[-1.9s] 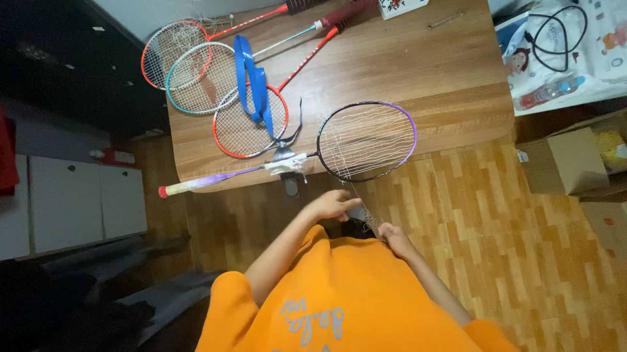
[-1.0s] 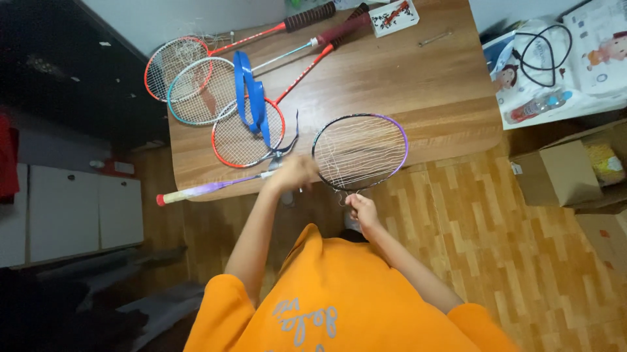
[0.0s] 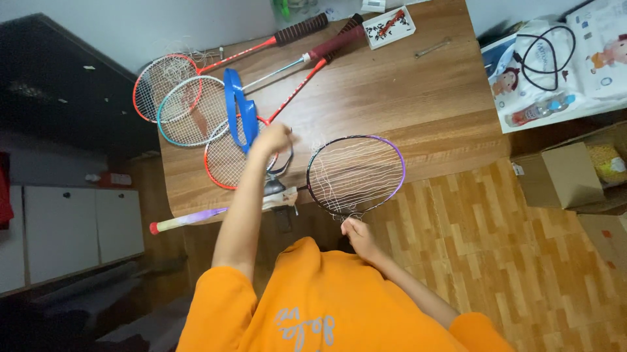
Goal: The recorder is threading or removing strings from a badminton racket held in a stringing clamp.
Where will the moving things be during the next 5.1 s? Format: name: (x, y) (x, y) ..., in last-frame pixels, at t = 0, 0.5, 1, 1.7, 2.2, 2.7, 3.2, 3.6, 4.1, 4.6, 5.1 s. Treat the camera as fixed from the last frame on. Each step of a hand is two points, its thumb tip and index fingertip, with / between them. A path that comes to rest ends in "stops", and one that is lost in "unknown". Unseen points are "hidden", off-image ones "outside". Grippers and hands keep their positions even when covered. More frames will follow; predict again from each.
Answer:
white racket string: (340, 219) (341, 223) (365, 242) (356, 252) (344, 259) (357, 280) (343, 260) (343, 286) (336, 237) (341, 244) (340, 232)
left hand: (294, 141)/(289, 143) (246, 89)/(249, 92) (284, 115)/(284, 120) (361, 281)/(353, 281) (349, 293)/(346, 286) (347, 279)/(353, 280) (332, 295)/(332, 294) (342, 247)/(351, 246) (326, 243)/(327, 247) (312, 151)/(311, 148) (310, 150)/(301, 143)
right hand: (345, 222)/(342, 233) (346, 231)/(347, 242) (409, 293)/(417, 296) (406, 243)/(404, 246) (345, 272)/(346, 280) (367, 289)/(367, 293) (344, 269)/(344, 270) (356, 289)/(359, 294) (341, 233)/(333, 233) (346, 231)/(343, 241) (349, 229)/(347, 240)

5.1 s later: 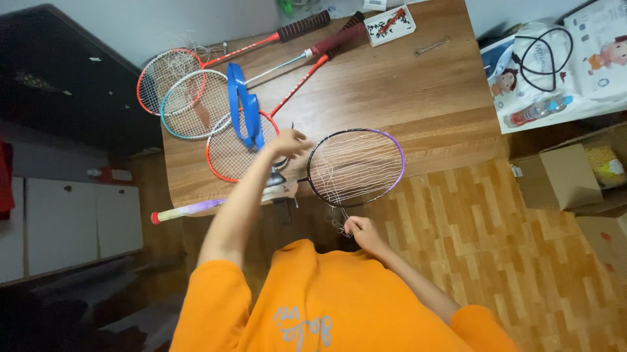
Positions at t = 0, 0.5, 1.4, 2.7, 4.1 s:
white racket string: (340, 225) (336, 222) (336, 220) (303, 146) (302, 143)
left hand: (311, 143)/(302, 138) (301, 122)/(305, 111) (307, 138)/(307, 136) (298, 148)/(283, 141) (303, 148)/(301, 144)
right hand: (349, 223)/(347, 233) (348, 222)/(345, 231) (349, 219)/(347, 229) (310, 151)/(312, 148) (306, 149)/(304, 146)

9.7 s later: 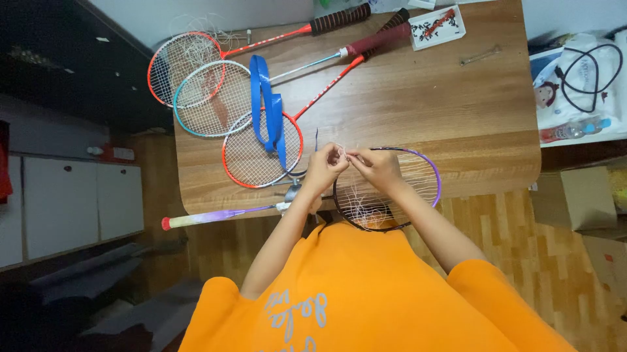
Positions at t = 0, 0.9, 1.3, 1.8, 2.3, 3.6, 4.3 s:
white racket string: (344, 152) (347, 153) (340, 149) (331, 143) (344, 182) (365, 265) (386, 294)
left hand: (344, 159)/(343, 157) (346, 159)/(345, 156) (325, 151)/(327, 152) (278, 114)/(283, 116) (293, 94)/(291, 84) (404, 290)/(406, 301) (375, 255)/(376, 250)
right hand: (352, 157)/(348, 154) (350, 155)/(350, 154) (363, 146)/(361, 147) (365, 154)/(363, 150) (391, 177)/(384, 186) (375, 242)/(379, 245) (400, 309)/(395, 305)

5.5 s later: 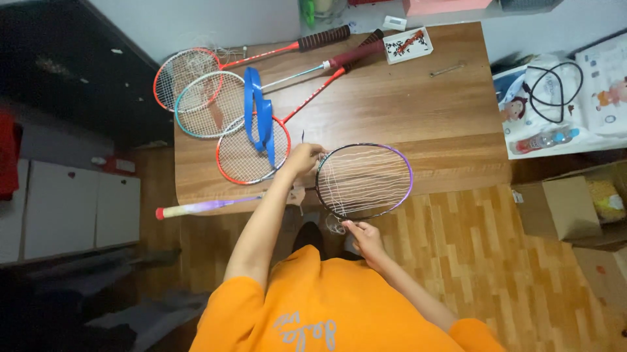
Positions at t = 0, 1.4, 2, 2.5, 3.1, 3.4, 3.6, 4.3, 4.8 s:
white racket string: (336, 225) (336, 211) (342, 222) (362, 247) (376, 267) (376, 283) (367, 267) (364, 284) (363, 256)
left hand: (321, 156)/(325, 155) (249, 104)/(256, 106) (281, 112)/(286, 117) (337, 209)/(337, 212) (376, 285)/(374, 287) (377, 307)/(370, 307) (386, 310)/(378, 310) (355, 237)/(358, 236) (348, 225)/(357, 232)
right hand: (348, 221)/(345, 225) (351, 210)/(358, 220) (355, 222)/(355, 225) (378, 265)/(379, 264) (418, 292)/(416, 286) (392, 269)/(380, 269) (367, 267)/(366, 279) (381, 297)/(384, 298) (380, 257)/(372, 251)

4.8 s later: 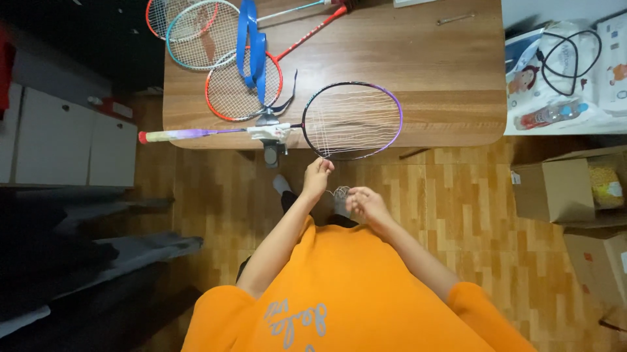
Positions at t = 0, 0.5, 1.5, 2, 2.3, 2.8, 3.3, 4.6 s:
white racket string: (339, 193) (342, 173) (338, 188) (338, 186) (338, 179) (340, 176) (338, 184) (336, 182)
left hand: (327, 160)/(335, 168) (327, 159)/(334, 166) (341, 162)/(341, 161) (344, 164)/(341, 162) (342, 163)/(341, 161) (343, 164)/(341, 162) (341, 163)/(339, 161) (338, 162)/(338, 162)
right hand: (357, 193)/(349, 188) (357, 175)/(347, 179) (348, 174)/(342, 171) (351, 172)/(342, 171) (344, 172)/(345, 166) (345, 169)/(344, 170) (344, 168)/(344, 165) (341, 165)/(340, 163)

